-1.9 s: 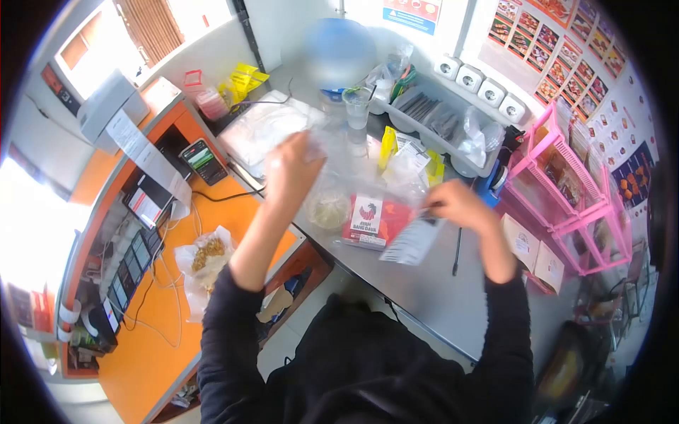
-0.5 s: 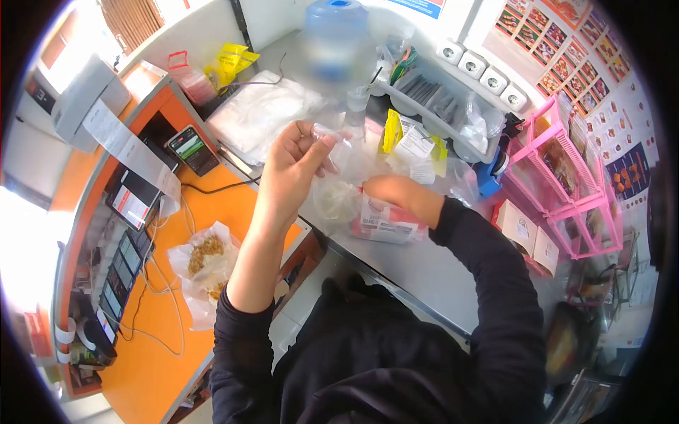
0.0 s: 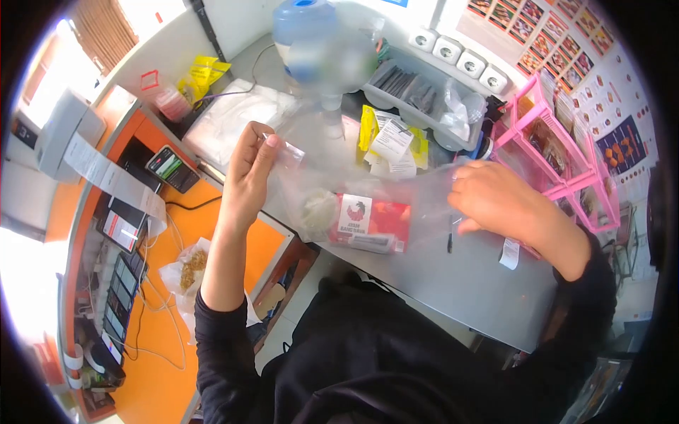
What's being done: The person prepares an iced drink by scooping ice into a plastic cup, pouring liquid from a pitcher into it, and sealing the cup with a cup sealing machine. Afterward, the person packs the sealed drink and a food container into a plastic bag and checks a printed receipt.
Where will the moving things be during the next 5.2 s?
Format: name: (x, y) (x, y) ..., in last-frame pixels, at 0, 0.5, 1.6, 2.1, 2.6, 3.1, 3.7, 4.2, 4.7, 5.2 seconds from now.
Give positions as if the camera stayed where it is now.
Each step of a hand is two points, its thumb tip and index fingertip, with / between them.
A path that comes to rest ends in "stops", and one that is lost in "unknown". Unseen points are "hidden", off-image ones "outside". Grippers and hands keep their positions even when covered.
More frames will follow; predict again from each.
clear plastic bag with red food box and round tub: (359, 210) (371, 209) (379, 202) (364, 210) (342, 190) (341, 176) (339, 187) (337, 195) (333, 191) (336, 197)
short white order slip: (371, 243) (387, 237) hidden (375, 223) hidden hidden hidden hidden hidden hidden
thin white bag tie: hidden hidden hidden hidden hidden hidden (341, 140) (349, 177) (383, 157) (336, 175)
left hand: (283, 144)/(278, 140) (395, 177)/(396, 162) (374, 206)/(368, 172) (378, 205)/(388, 193) (340, 183)/(341, 156) (345, 182)/(344, 153) (340, 178)/(344, 152) (342, 184)/(352, 162) (339, 177)/(343, 151) (330, 187)/(332, 169)
right hand: (461, 208)/(474, 200) (422, 222)/(440, 127) (354, 209)/(349, 201) (386, 189)/(384, 183) (336, 237)/(342, 227) (357, 47)/(357, 46) (352, 131)/(351, 128) (361, 180)/(356, 175) (373, 147)/(370, 139) (344, 183)/(342, 178)

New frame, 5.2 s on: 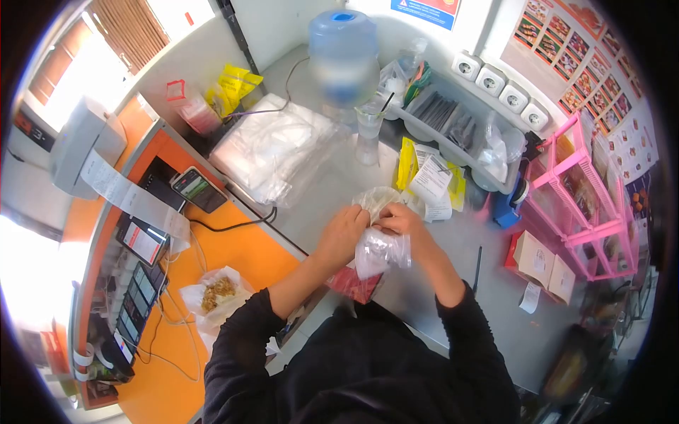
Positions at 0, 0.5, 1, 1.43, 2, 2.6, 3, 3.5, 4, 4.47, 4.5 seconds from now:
clear plastic bag with red food box and round tub: (371, 246) (378, 245) (387, 254) (387, 253) (388, 257) (395, 255) (302, 343) (160, 400) stops
short white order slip: hidden (371, 265) (391, 280) (394, 276) (389, 280) (389, 279) (282, 361) (160, 413) stops
thin white bag tie: (373, 224) (378, 240) (407, 248) (405, 246) (407, 253) hidden hidden hidden hidden hidden hidden
long strip of white printed labels: (136, 199) (136, 199) (136, 199) (136, 199) (136, 199) (136, 199) (136, 199) (136, 199) (136, 199) (127, 189) (126, 189)
left hand: (367, 235)/(370, 216) (392, 232)/(387, 220) (399, 248)/(400, 242) (400, 249)/(400, 246) (399, 261)/(396, 242) (385, 257)/(371, 232) (257, 330)/(282, 310) (148, 405)/(153, 393) outside (140, 222)/(132, 216) (142, 223)/(135, 218)
right hand: (381, 233)/(379, 227) (382, 262)/(380, 252) (409, 258)/(419, 243) (410, 251)/(411, 242) (410, 256)/(407, 254) (388, 249)/(382, 235) (196, 397)/(214, 385) (141, 408)/(135, 403) (121, 278)/(113, 266) (135, 231)/(131, 227) (131, 231)/(126, 227)

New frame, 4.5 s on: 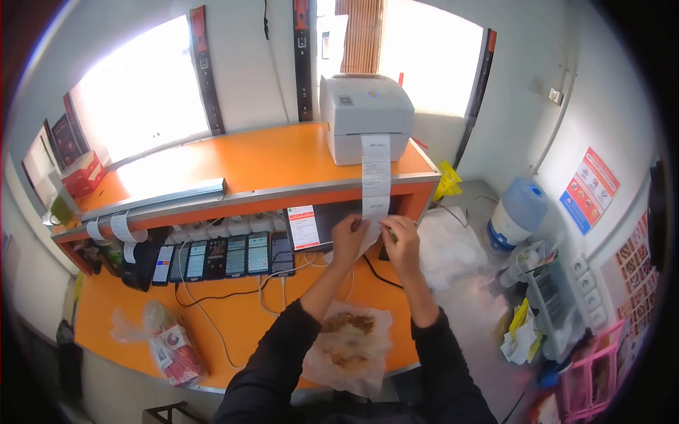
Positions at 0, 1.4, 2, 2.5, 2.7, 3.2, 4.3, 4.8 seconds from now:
clear plastic bag with red food box and round tub: (170, 344) (170, 344) (148, 343) (78, 328) (75, 321) (95, 289) stops
short white order slip: (161, 354) (161, 354) (113, 344) (71, 329) (69, 320) hidden hidden hidden
long strip of white printed labels: (375, 189) (371, 205) stops
small white sticker label: (369, 233) (430, 248) (180, 334) (84, 314) (77, 306) (87, 279) hidden hidden
printed order receipt with black header: hidden (129, 250) (129, 250) (129, 250) (129, 250) (129, 250) (133, 303) (175, 309)
long curled receipt with QR code: hidden hidden hidden hidden hidden hidden (108, 282) (130, 269)
left hand: (369, 227)/(363, 216) (268, 337)/(238, 317) (121, 328)/(127, 316) (43, 304)/(50, 308) (45, 300)/(51, 303) (76, 279)/(81, 275) (100, 293)/(109, 286) (129, 344)/(137, 324)
right hand: (383, 229)/(383, 223) (446, 250)/(443, 242) (188, 333)/(187, 330) (91, 348)/(85, 316) (93, 360)/(79, 328) (121, 279)/(124, 272) (106, 295)/(111, 284) (130, 280)/(138, 263)

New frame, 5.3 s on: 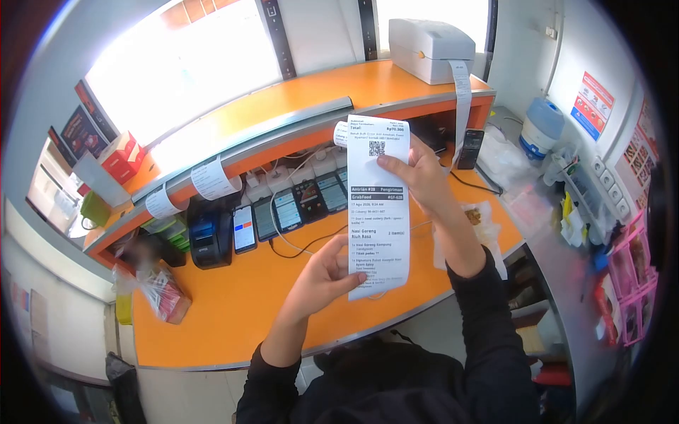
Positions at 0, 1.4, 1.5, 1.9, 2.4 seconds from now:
printed order receipt with black header: (378, 217) (223, 303) (208, 291) (231, 281) (275, 295)
long curled receipt with QR code: (375, 146) (242, 287) (241, 277) (258, 239) (243, 156)
left hand: (364, 276)/(365, 240) (203, 289)/(209, 283) (194, 284)/(198, 276) (208, 270)/(212, 266) (257, 290)/(257, 285)
right hand: (379, 159)/(376, 139) (234, 277)/(238, 267) (231, 276)/(236, 265) (273, 224)/(275, 215) (246, 144)/(236, 138)

